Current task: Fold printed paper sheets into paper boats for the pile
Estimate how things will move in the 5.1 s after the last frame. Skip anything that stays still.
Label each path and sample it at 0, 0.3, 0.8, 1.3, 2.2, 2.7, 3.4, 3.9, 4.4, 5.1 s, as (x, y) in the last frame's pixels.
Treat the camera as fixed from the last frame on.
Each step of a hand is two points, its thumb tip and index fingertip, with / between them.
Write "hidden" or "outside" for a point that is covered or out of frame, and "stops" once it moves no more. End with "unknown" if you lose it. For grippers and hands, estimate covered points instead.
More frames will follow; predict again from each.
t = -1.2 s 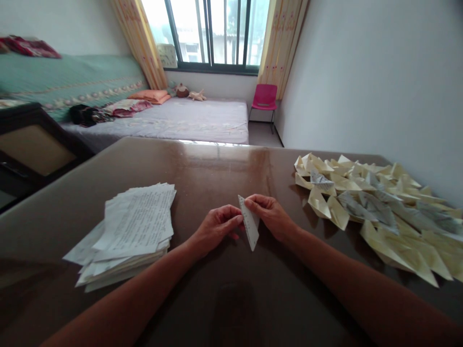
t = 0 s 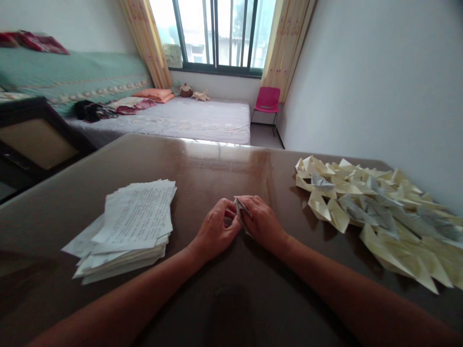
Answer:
folded white printed paper boat: (241, 213) (241, 217) (241, 218) (240, 220) (242, 221) (250, 247) stops
left hand: (240, 218)/(239, 214) (242, 218)/(238, 206) (227, 218)/(234, 214) (230, 225)/(236, 225) (233, 227)/(240, 226) (243, 251)/(246, 250) (242, 252)/(248, 248) (241, 253)/(240, 249) (238, 254)/(239, 251) (240, 257)/(240, 254)
right hand: (243, 213)/(233, 201) (242, 217)/(231, 202) (254, 215)/(243, 208) (256, 222)/(246, 223) (245, 219)/(240, 211) (253, 239)/(246, 235) (255, 242)/(247, 239) (250, 248)/(248, 236) (251, 257)/(243, 243) (250, 284)/(240, 245)

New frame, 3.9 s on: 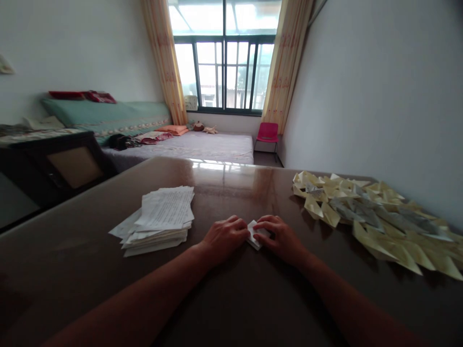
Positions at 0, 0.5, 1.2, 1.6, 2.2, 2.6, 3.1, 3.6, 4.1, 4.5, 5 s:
folded white printed paper boat: (253, 235) (253, 235) (252, 233) (255, 235) (254, 234) (255, 233) (255, 235) (255, 234) (254, 233) (255, 237) (258, 223)
left hand: (248, 238)/(247, 238) (245, 240)/(246, 240) (247, 242)/(247, 242) (247, 241)/(246, 242) (248, 237)/(250, 238) (246, 229)/(247, 229) (248, 231)/(253, 230) (240, 238)/(245, 234) (240, 237)/(246, 238) (241, 238)/(247, 240) (249, 227)/(249, 229)
right hand: (255, 235)/(253, 228) (256, 242)/(249, 233) (255, 261)/(247, 232) (259, 261)/(252, 229) (264, 241)/(258, 238) (262, 227)/(261, 230) (260, 226)/(258, 226) (273, 242)/(261, 232) (264, 232)/(269, 230) (263, 232)/(263, 231) (257, 231)/(260, 215)

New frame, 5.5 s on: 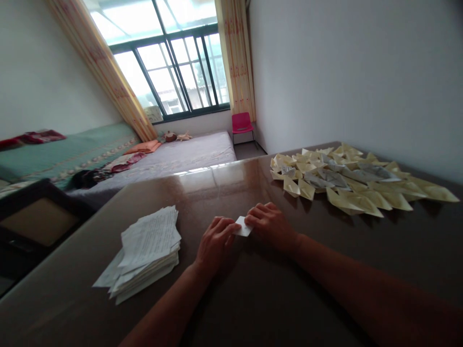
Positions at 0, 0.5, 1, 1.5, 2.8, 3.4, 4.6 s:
left hand: (235, 231)/(241, 228) (238, 237)/(242, 240) (236, 229)/(240, 219) (234, 232)/(242, 224) (237, 237)/(241, 229) (237, 232)/(239, 221) (239, 231)/(241, 216)
right hand: (249, 226)/(248, 225) (255, 232)/(253, 235) (252, 225)/(253, 222) (250, 227)/(245, 227) (249, 236)/(246, 226) (251, 232)/(242, 219) (243, 238)/(236, 225)

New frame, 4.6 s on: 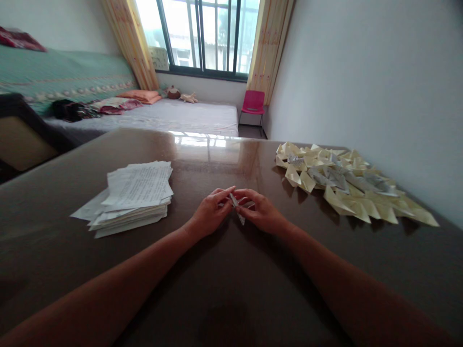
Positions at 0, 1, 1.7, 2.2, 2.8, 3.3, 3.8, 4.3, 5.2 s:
left hand: (234, 202)/(239, 189) (235, 207)/(246, 192) (234, 209)/(248, 192) (237, 206)/(242, 184) (230, 206)/(236, 191) (229, 207)/(232, 200) (231, 205)/(230, 203) (227, 212)/(231, 212) (229, 222)/(241, 221)
right hand: (236, 209)/(232, 196) (239, 208)/(233, 204) (238, 211)/(230, 207) (240, 207)/(234, 200) (239, 209)/(238, 196) (237, 206)/(238, 204) (242, 202)/(241, 205) (248, 213)/(243, 215) (256, 217)/(243, 222)

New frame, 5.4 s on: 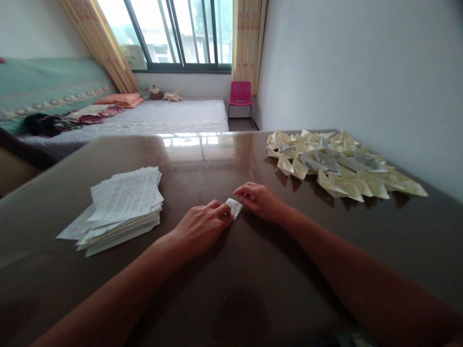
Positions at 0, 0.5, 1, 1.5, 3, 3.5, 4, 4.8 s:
folded white printed paper boat: (234, 208) (230, 207) (231, 211) (231, 210) (231, 210) (229, 201) (227, 206) (225, 186)
left hand: (224, 226)/(233, 221) (228, 205)/(224, 201) (230, 204)/(228, 207) (228, 203)/(227, 203) (223, 204)/(222, 206) (222, 196)/(220, 200) (223, 199)/(223, 201) (209, 182)/(209, 185)
right hand: (241, 201)/(235, 201) (232, 203)/(233, 198) (231, 204)/(234, 207) (230, 202)/(235, 206) (231, 202)/(235, 207) (235, 190)/(236, 194) (232, 202)/(232, 201) (242, 181)/(243, 184)

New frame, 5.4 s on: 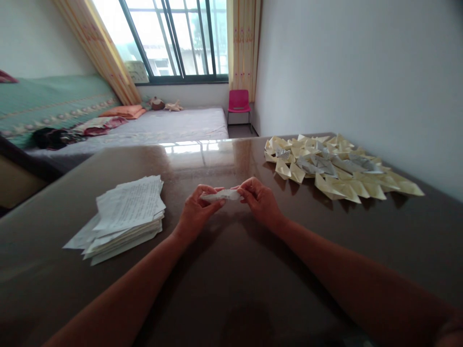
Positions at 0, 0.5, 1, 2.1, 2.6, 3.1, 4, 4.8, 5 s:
folded white printed paper boat: (223, 196) (225, 197) (228, 198) (229, 201) (230, 203) (230, 203) (229, 202) (353, 172) (327, 167)
left hand: (227, 203)/(216, 194) (222, 197)/(213, 197) (228, 205)/(223, 204) (228, 206)/(226, 209) (215, 210)/(216, 201) (218, 209)/(223, 212) (222, 208)/(223, 211) (220, 208)/(225, 204) (193, 180)/(199, 173)
right hand: (239, 190)/(242, 194) (237, 189)/(241, 189) (232, 199)/(234, 200) (232, 203)/(235, 206) (248, 203)/(246, 198) (248, 202)/(243, 205) (236, 204)/(236, 205) (355, 173)/(353, 173) (332, 163)/(332, 153)

